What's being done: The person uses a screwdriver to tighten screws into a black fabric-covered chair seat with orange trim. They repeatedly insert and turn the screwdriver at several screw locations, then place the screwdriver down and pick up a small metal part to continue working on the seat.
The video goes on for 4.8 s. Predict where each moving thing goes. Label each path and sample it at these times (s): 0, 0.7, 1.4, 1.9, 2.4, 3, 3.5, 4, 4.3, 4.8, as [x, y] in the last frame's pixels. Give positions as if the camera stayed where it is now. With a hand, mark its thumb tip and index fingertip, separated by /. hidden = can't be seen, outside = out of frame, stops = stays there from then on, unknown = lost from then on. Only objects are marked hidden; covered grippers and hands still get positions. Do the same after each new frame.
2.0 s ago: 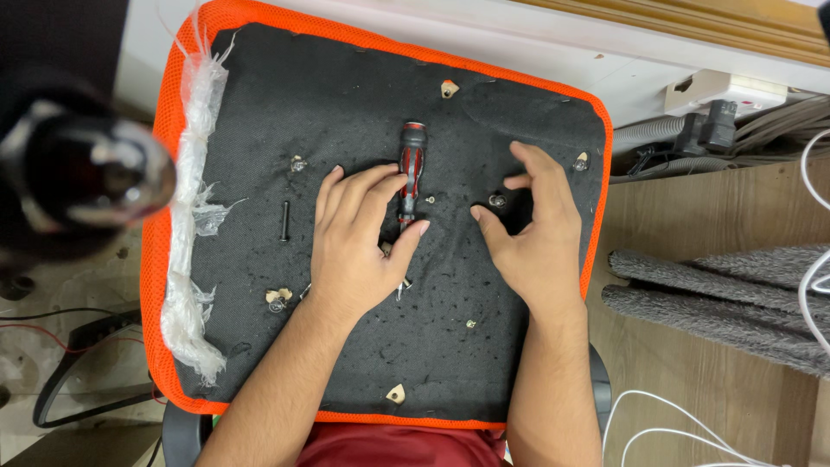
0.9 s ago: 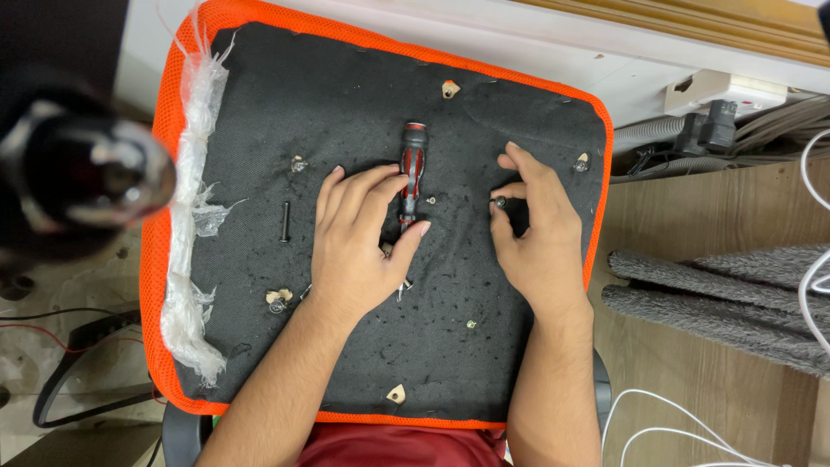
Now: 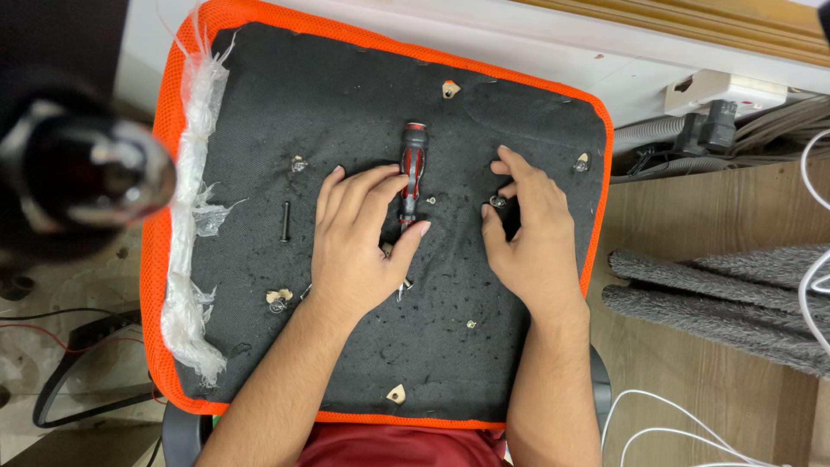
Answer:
left hand: [424, 227]/[405, 178] [425, 225]/[406, 178] [423, 225]/[404, 178] [422, 225]/[403, 176] [421, 225]/[402, 178] [421, 224]/[402, 176] [420, 225]/[422, 193] stops

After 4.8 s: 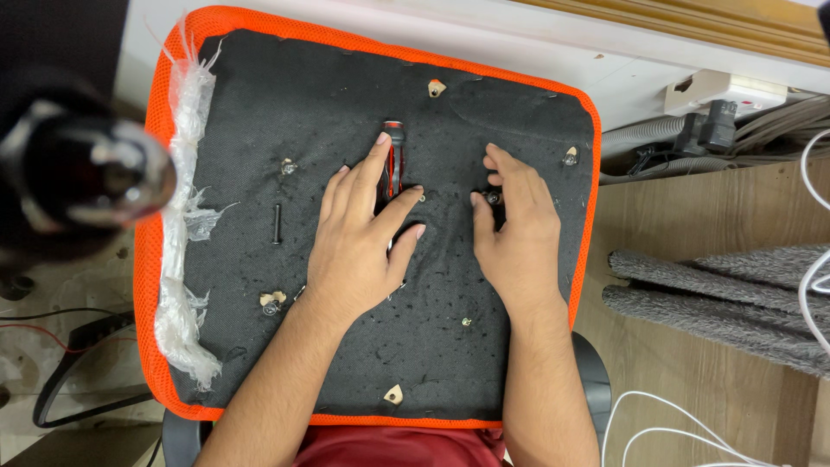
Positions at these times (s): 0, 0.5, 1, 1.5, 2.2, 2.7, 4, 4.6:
black bolt: [492, 197] [491, 197] [491, 198] [487, 196] [475, 189] hidden [392, 209] [382, 205]
left hand: [422, 228]/[417, 193] [423, 228]/[416, 194] [423, 228]/[416, 194] [424, 228]/[417, 195] [423, 228]/[417, 194] [422, 227]/[416, 194] [403, 216]/[382, 211] [389, 210]/[379, 200]
right hand: [483, 198]/[488, 148] [483, 198]/[480, 153] [487, 200]/[483, 154] [485, 203]/[476, 157] [479, 201]/[475, 167] [450, 208]/[440, 184] [397, 220]/[395, 210] [393, 235]/[413, 193]

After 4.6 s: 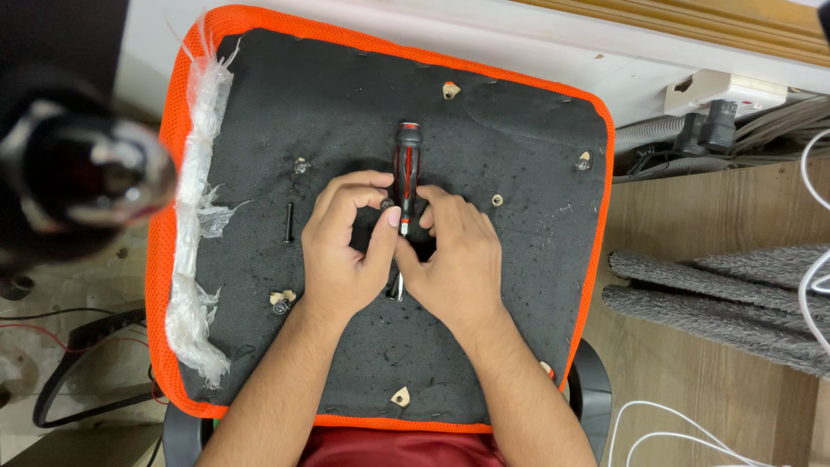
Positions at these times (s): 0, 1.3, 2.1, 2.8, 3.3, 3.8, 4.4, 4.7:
red and black screwdriver: [406, 188] [393, 176] [331, 172] [370, 181] [378, 185] [379, 189] [525, 198] [556, 202]
left hand: [393, 210]/[384, 200] [367, 192]/[377, 186] [343, 192]/[351, 208] [386, 198]/[358, 215] [363, 194]/[355, 197] [389, 210]/[363, 197] [431, 231]/[422, 191] [435, 228]/[431, 193]
right hand: [396, 235]/[417, 194] [383, 234]/[409, 180] [370, 235]/[369, 203] [426, 216]/[438, 197] [422, 201]/[432, 198] [417, 212]/[412, 195] [521, 197]/[518, 185] [545, 201]/[557, 184]

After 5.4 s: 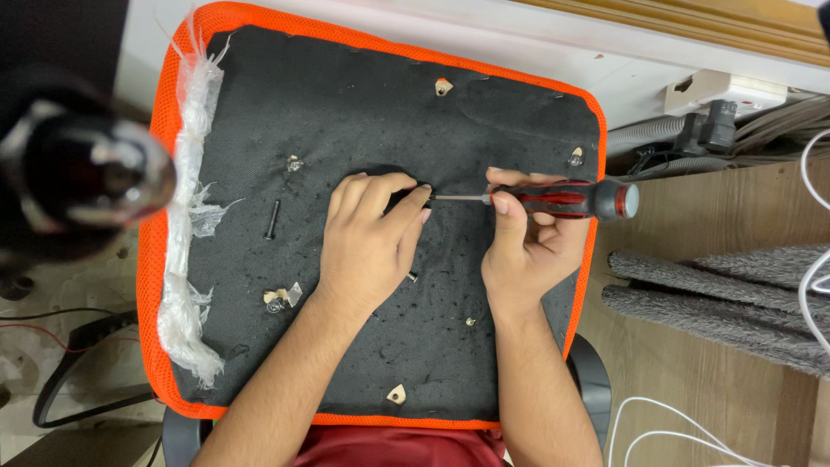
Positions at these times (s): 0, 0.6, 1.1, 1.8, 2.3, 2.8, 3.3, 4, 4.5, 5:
red and black screwdriver: [538, 198] [518, 182] [524, 186] [549, 212] [554, 210] [540, 188] [532, 217] [535, 200] [523, 197] [519, 197]
right hand: [502, 193]/[531, 182] [476, 190]/[496, 166] [523, 197]/[531, 151] [628, 188]/[546, 220] [670, 207]/[553, 211] [623, 204]/[517, 199] [630, 202]/[541, 189] [656, 207]/[539, 191] [633, 220]/[546, 181] [586, 223]/[534, 180]

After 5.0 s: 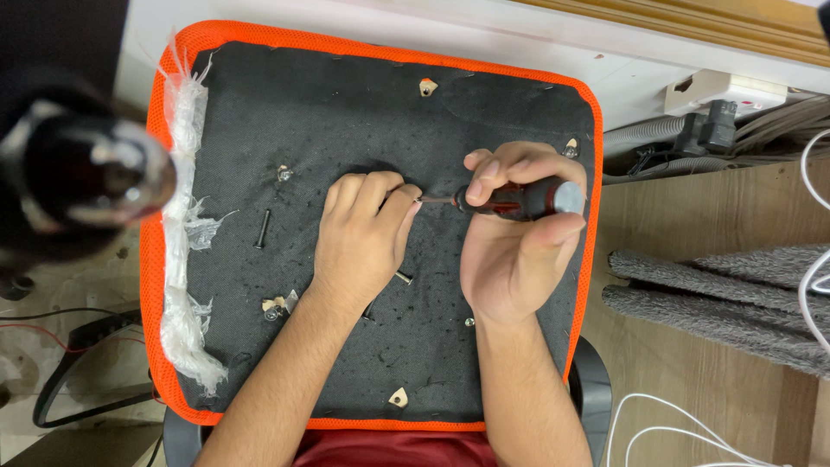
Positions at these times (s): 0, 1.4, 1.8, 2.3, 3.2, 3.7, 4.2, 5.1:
red and black screwdriver: [508, 200] [507, 206] [498, 209] [477, 226] [504, 180] [495, 191] [514, 189] [473, 195]
black chair seat with orange trim: [368, 232] [370, 232] [368, 232] [368, 232] [368, 232] [368, 232] [374, 234] [347, 237]
left hand: [419, 206]/[416, 189] [424, 205]/[417, 191] [426, 205]/[418, 194] [421, 204]/[418, 189] [422, 205]/[415, 190] [419, 206]/[413, 191] [428, 212]/[425, 198] [403, 209]/[397, 195]
right hand: [575, 226]/[524, 182] [443, 200]/[461, 160] [425, 199]/[431, 179] [422, 215]/[451, 179] [463, 197]/[464, 173] [452, 202]/[454, 175] [474, 207]/[470, 176] [436, 211]/[429, 177]

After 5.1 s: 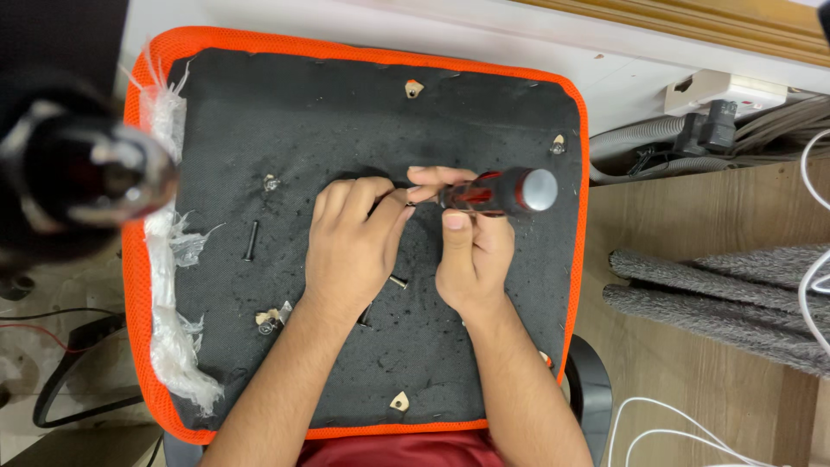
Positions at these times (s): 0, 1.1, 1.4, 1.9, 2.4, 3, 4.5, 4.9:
red and black screwdriver: [485, 195] [517, 195] [514, 203] [519, 208] [507, 222] [480, 224] [462, 158] [528, 197]
black chair seat with orange trim: [357, 236] [373, 230] stops
left hand: [412, 209]/[407, 194] [431, 217]/[422, 194] [427, 208]/[427, 188] [432, 203]/[425, 194] [430, 205]/[427, 193] [432, 200]/[422, 191] [430, 200]/[416, 202] [431, 200]/[416, 200]
right hand: [447, 210]/[440, 176] [480, 212]/[483, 174] [475, 213]/[472, 169] [452, 195]/[445, 158] [436, 196]/[420, 166] [424, 196]/[407, 165] [451, 208]/[447, 194] [470, 228]/[471, 213]

